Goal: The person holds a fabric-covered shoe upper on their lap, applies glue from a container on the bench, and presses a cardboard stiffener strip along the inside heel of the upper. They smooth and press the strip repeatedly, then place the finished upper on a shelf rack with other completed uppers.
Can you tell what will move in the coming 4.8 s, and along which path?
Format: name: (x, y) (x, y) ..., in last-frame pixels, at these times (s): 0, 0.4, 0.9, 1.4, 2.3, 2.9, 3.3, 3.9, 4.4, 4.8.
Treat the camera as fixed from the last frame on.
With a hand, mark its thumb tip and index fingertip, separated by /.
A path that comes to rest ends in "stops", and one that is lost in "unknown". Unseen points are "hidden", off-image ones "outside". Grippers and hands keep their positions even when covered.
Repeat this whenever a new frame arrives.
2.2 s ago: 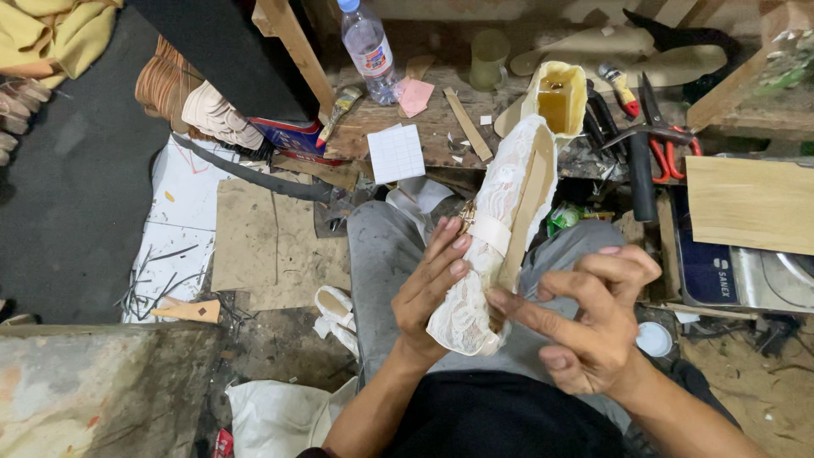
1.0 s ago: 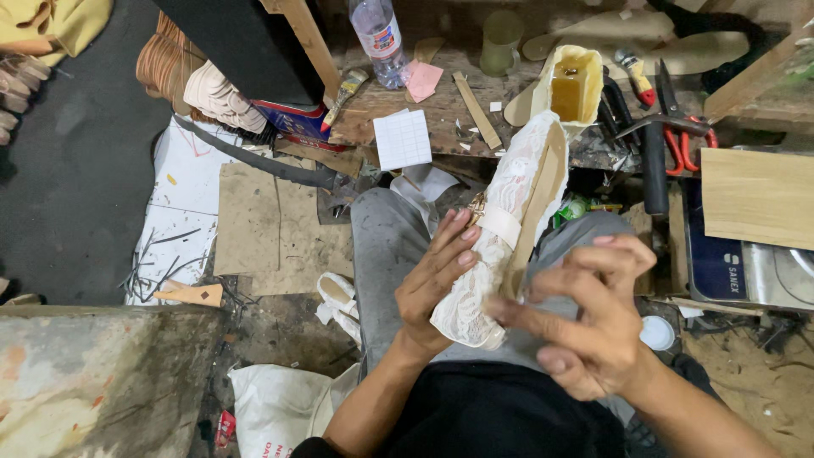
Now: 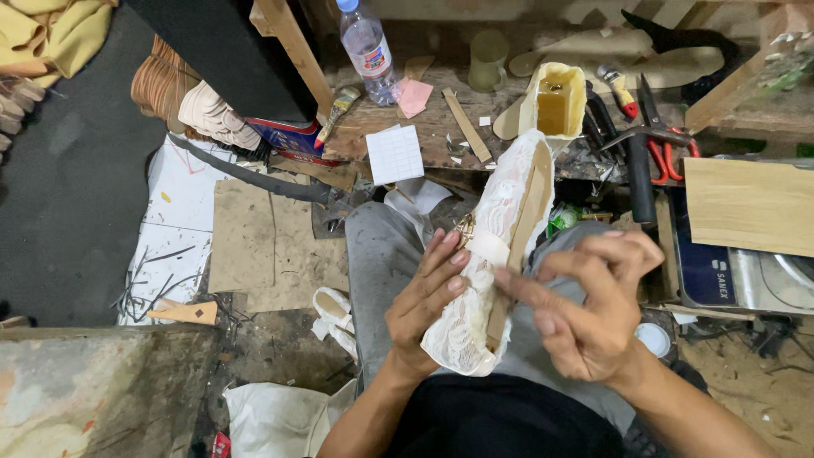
white lace shoe upper on a last: (493, 254) (495, 258) (455, 253) (441, 223) (477, 233) (487, 252) (490, 264) (489, 280) (496, 290) (497, 290)
left hand: (483, 311)/(464, 279) (481, 320)/(462, 283) (454, 301)/(423, 250) (442, 260)/(415, 217) (477, 276)/(456, 232) (488, 291)/(467, 240) (491, 301)/(474, 244) (495, 310)/(482, 249) (496, 324)/(489, 256) (496, 336)/(494, 258)
right hand: (536, 314)/(504, 276) (542, 282)/(513, 247) (555, 106)/(563, 91) (538, 113)/(561, 126) (535, 310)/(483, 262) (540, 344)/(488, 290) (540, 342)/(493, 284) (558, 339)/(495, 287) (550, 356)/(500, 296) (572, 337)/(500, 295)

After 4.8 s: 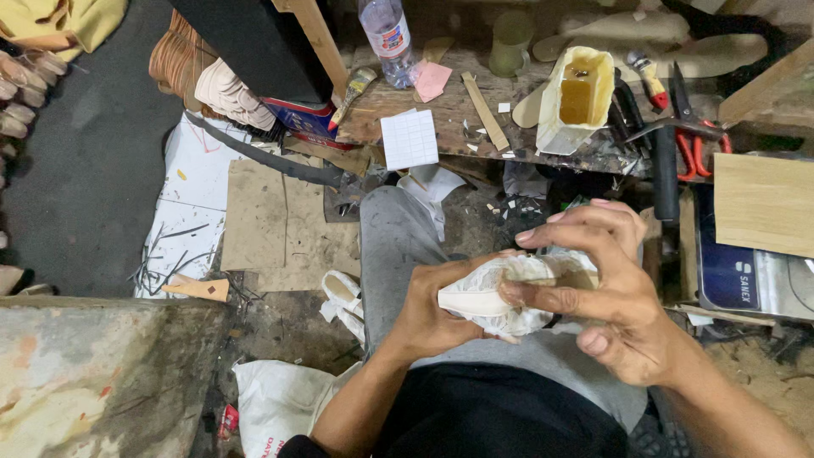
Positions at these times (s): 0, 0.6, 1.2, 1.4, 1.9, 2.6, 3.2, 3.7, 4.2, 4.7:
white lace shoe upper on a last: (509, 284) (500, 284) (489, 289) (488, 289) (471, 286) (467, 261) (479, 281) (481, 292) stops
left hand: (505, 330)/(507, 250) (501, 331)/(500, 280) (470, 288)/(465, 233) (469, 284)/(463, 235) (419, 236)/(475, 220) (433, 222)/(442, 189) (451, 242)/(452, 201) (450, 251)/(454, 209) stops
right hand: (586, 337)/(512, 289) (550, 356)/(504, 288) (529, 330)/(501, 248) (510, 318)/(488, 233) (565, 93)/(575, 86) (603, 164)/(545, 149) (517, 269)/(503, 200) (508, 278)/(499, 214) (521, 271)/(499, 226) (533, 262)/(507, 220)

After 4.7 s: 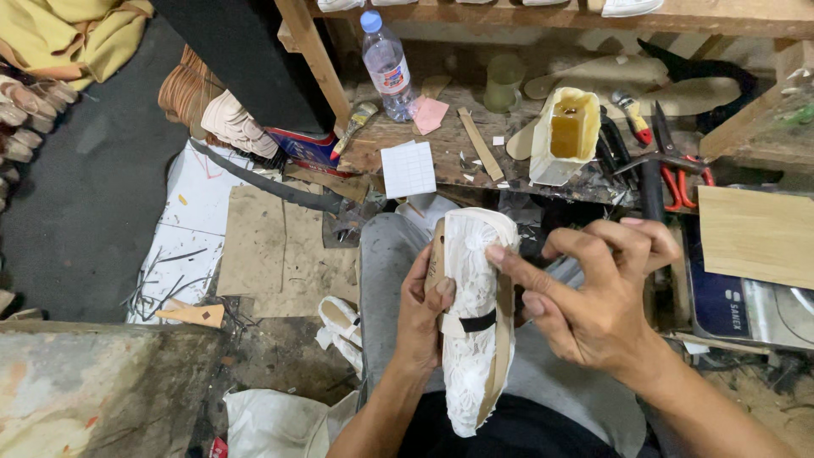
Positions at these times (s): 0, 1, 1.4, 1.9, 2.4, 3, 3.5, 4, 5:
white lace shoe upper on a last: (476, 319) (474, 319) (468, 318) (442, 307) (450, 298) (473, 321) (478, 331) stops
left hand: (450, 282)/(451, 237) (432, 279)/(461, 226) (422, 266)/(477, 241) (413, 261)/(455, 250) (416, 254)/(435, 231) (442, 282)/(448, 242) (446, 289)/(454, 249) stops
right hand: (529, 288)/(504, 248) (542, 277)/(512, 236) (576, 252)/(530, 234) (541, 153)/(568, 153) (577, 156)/(561, 171) (530, 318)/(507, 238) (531, 324)/(509, 241) (522, 326)/(511, 249) (516, 332)/(498, 263)

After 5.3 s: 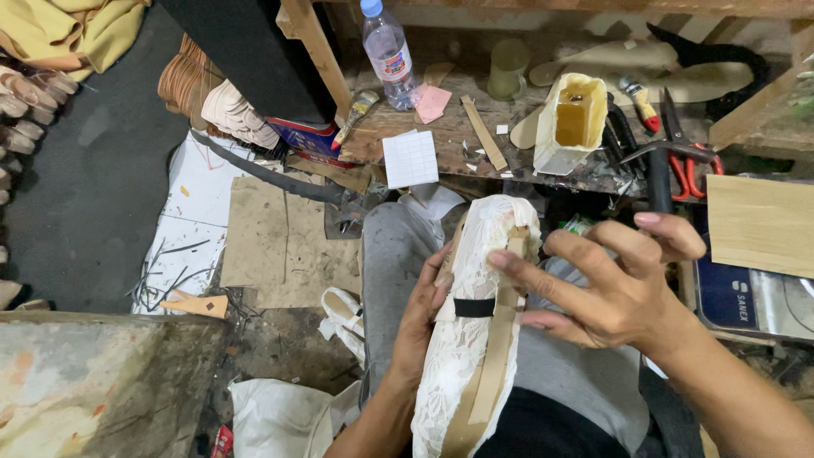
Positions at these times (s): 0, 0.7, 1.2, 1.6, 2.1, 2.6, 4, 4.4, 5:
white lace shoe upper on a last: (476, 324) (477, 327) (476, 326) (475, 326) (476, 328) (479, 327) (476, 318) (468, 316) (445, 292)
left hand: (442, 280)/(459, 245) (444, 279)/(457, 245) (441, 279)/(456, 245) (444, 279)/(455, 244) (448, 282)/(457, 247) (450, 281)/(458, 246) (449, 274)/(457, 242) (442, 274)/(453, 240) (410, 263)/(463, 254)
right hand: (516, 323)/(506, 254) (517, 337)/(503, 287) (530, 332)/(504, 292) (524, 307)/(507, 273) (516, 291)/(504, 253) (525, 283)/(511, 246) (531, 256)/(512, 220) (528, 241)/(516, 208) (594, 105)/(601, 83)

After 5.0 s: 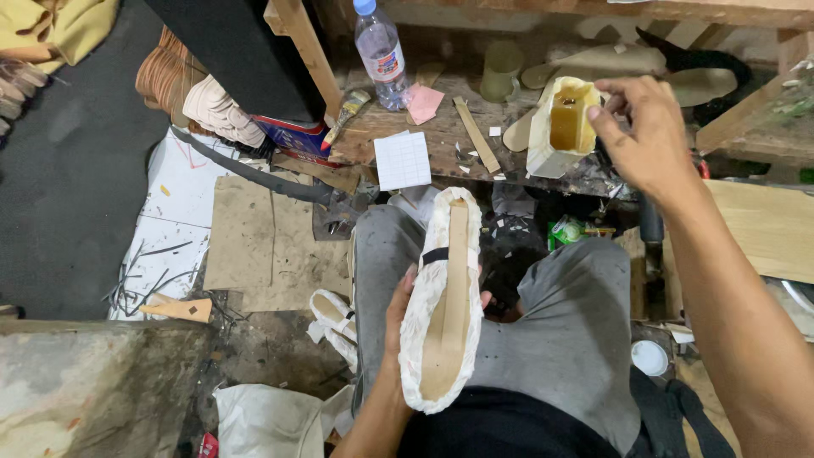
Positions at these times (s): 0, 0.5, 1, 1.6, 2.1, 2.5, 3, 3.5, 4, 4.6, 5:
white lace shoe upper on a last: (443, 300) (434, 284) (456, 271) (494, 293) (494, 305) (491, 305) (457, 286) (447, 269) (488, 270) (501, 304) (497, 303)
left hand: (407, 271)/(461, 260) (391, 260)/(447, 241) (424, 248)/(453, 230) (460, 273)/(478, 236) (456, 291)/(470, 246) (454, 293)/(464, 248) (416, 263)/(463, 240) (410, 252)/(450, 226) (454, 258)/(466, 221) (462, 297)/(467, 248) (455, 294)/(465, 249)
right hand: (594, 111)/(599, 89) (538, 112)/(568, 121) (595, 144)/(573, 166) (578, 327)/(520, 247) (543, 345)/(529, 287) (523, 322)/(516, 278) (571, 125)/(579, 122) (554, 119)/(585, 139) (538, 313)/(506, 254) (543, 353)/(526, 294) (537, 372)/(519, 314)

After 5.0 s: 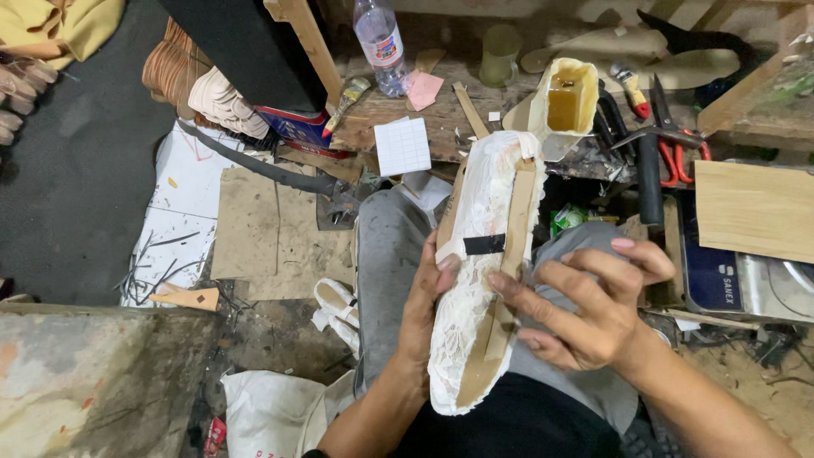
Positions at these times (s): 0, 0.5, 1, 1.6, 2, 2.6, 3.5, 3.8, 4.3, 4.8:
white lace shoe upper on a last: (487, 270) (485, 263) (485, 260) (476, 257) (474, 258) (469, 257) (481, 271) (482, 272) (462, 270) (447, 245)
left hand: (445, 260)/(457, 221) (440, 249)/(453, 214) (443, 248)/(455, 211) (441, 256)/(450, 217) (434, 250)/(446, 212) (423, 255)/(436, 214) (442, 252)/(458, 221) (445, 257)/(464, 226) (424, 253)/(453, 219) (409, 236)/(426, 201)
right hand: (521, 330)/(505, 276) (520, 343)/(501, 283) (514, 351)/(493, 290) (498, 364)/(481, 306) (494, 358)/(477, 306) (497, 334)/(476, 298) (514, 297)/(497, 259) (516, 281)/(500, 245) (583, 91)/(584, 82) (541, 93)/(578, 109)

